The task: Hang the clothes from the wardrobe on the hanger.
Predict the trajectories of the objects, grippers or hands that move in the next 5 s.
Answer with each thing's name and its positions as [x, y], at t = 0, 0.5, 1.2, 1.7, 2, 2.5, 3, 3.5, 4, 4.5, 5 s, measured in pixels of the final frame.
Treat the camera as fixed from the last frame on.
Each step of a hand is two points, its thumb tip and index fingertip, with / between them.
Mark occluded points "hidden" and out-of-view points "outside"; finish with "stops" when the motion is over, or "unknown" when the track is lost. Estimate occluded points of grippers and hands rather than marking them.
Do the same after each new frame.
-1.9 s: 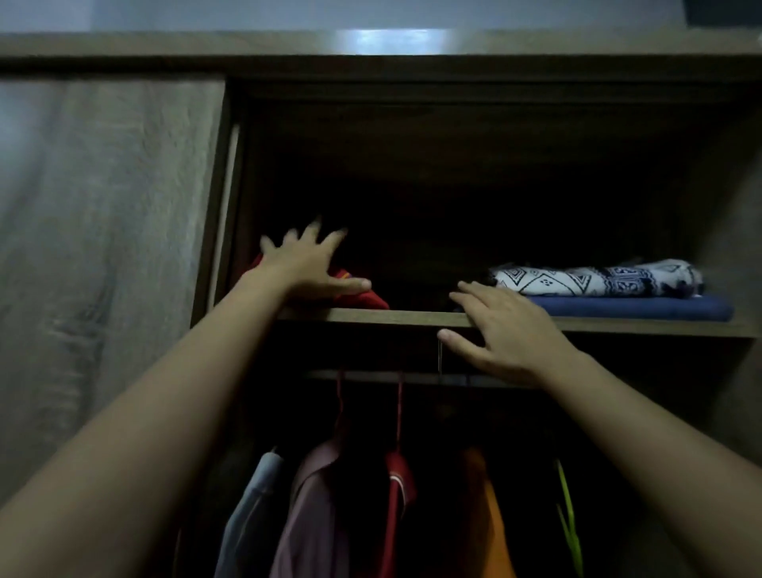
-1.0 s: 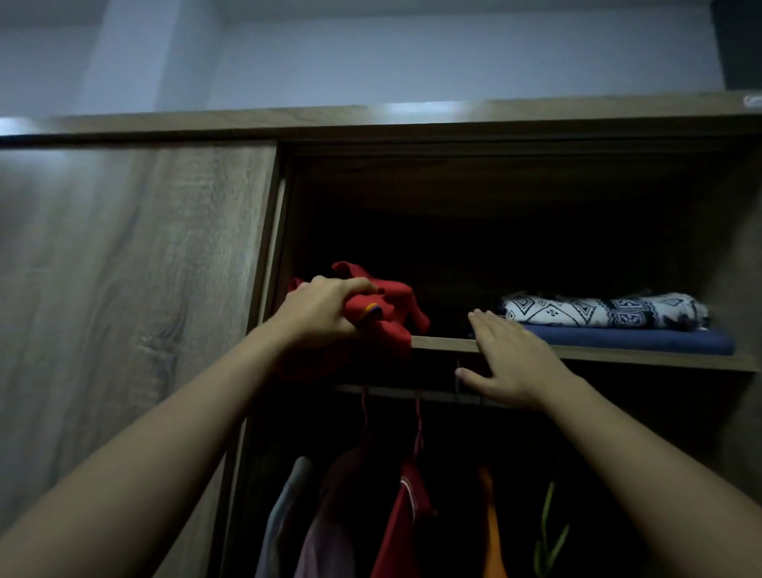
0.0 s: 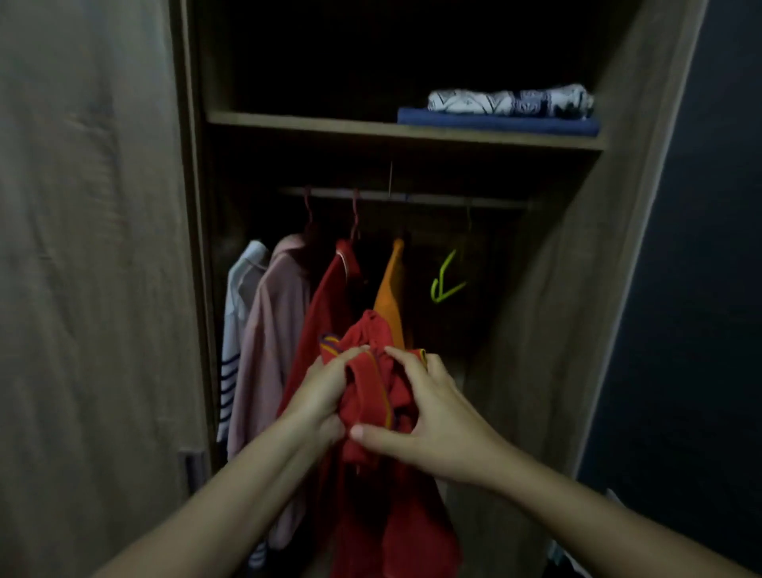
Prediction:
red polo shirt with orange and purple trim: [379, 441] [414, 499] [406, 510] [391, 465] [415, 472] [464, 489] [440, 485] [450, 491] [433, 479] [434, 449] [539, 430]
left hand: [374, 356]/[379, 353] [410, 412]/[380, 404] [350, 365]/[351, 350] [350, 321]/[360, 310] [333, 351]/[343, 330] [391, 392]/[384, 389] [383, 383]/[371, 372] [367, 378]/[377, 350] [337, 344]/[343, 323] [381, 318]/[403, 316] [455, 259]/[432, 241]
right hand: [355, 437]/[379, 350] [439, 407]/[430, 423] [487, 439]/[467, 415] [521, 420]/[483, 373] [560, 355]/[523, 344] [584, 343]/[537, 331] [579, 334]/[536, 328] [560, 335]/[523, 327] [540, 387]/[501, 359] [563, 321]/[522, 322] [558, 313]/[541, 308]

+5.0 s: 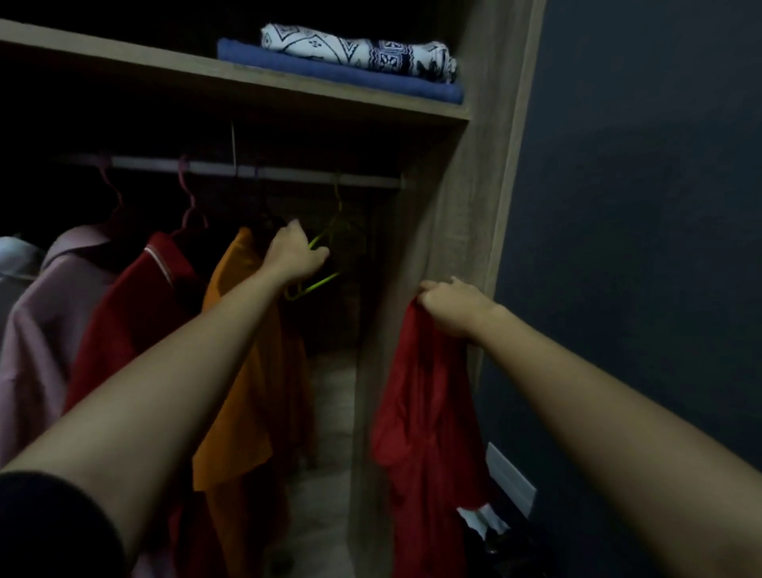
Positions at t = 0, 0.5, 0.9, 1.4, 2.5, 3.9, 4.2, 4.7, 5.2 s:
red polo shirt with orange and purple trim: [429, 435] [414, 441] [397, 441] [301, 483] outside outside outside outside [309, 408]
lime green plastic hanger: [321, 253] [320, 245] [273, 338] [250, 390] [391, 497] [294, 390] [298, 403] [327, 323] [326, 244]
left hand: [325, 250]/[296, 229] [311, 261]/[306, 257] [168, 399]/[179, 389] [113, 429]/[140, 422] [238, 530]/[260, 478] [140, 386]/[152, 377] [167, 404]/[187, 376] [265, 408]/[245, 400] [253, 277]/[238, 250]
right hand: [439, 305]/[422, 300] [436, 304]/[421, 301] [433, 314]/[414, 285] [296, 361]/[280, 321] [398, 478]/[431, 465] [499, 446]/[485, 483] [483, 438]/[472, 413] [281, 323]/[278, 356] [315, 288]/[312, 269]

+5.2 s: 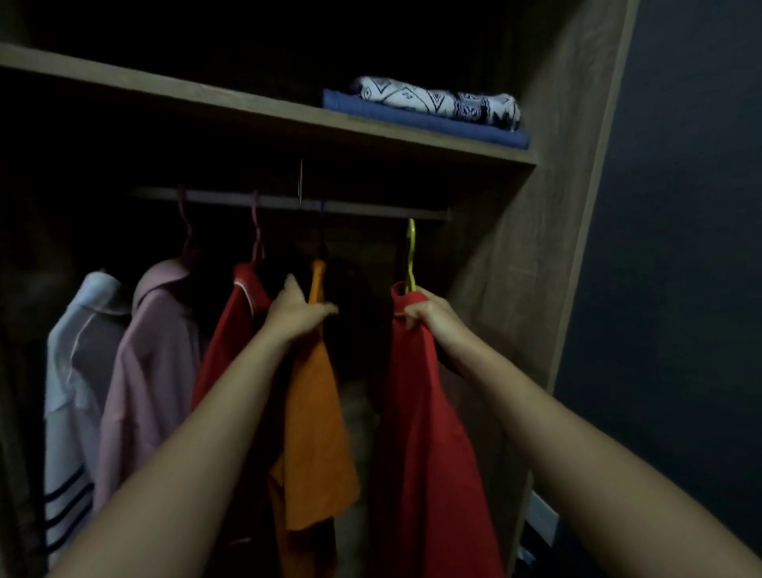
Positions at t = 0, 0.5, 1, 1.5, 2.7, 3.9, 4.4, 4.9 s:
red polo shirt with orange and purple trim: [429, 447] [414, 376] [407, 375] [407, 393] [359, 463] hidden hidden hidden
lime green plastic hanger: [412, 280] [394, 234] [384, 245] [386, 253] hidden hidden hidden hidden
wooden sliding wardrobe door: hidden hidden hidden hidden outside [329, 530] [402, 497] [413, 507]
left hand: [337, 312]/[314, 284] [346, 315]/[344, 270] [349, 317]/[344, 270] [349, 316]/[316, 277] outside [453, 465]/[477, 426] [500, 448]/[521, 416] [509, 451]/[526, 416]
right hand: [406, 323]/[401, 305] [392, 255]/[393, 263] [385, 264]/[387, 276] [391, 282]/[389, 275] outside outside/[429, 575] outside/[481, 550] outside/[484, 550]

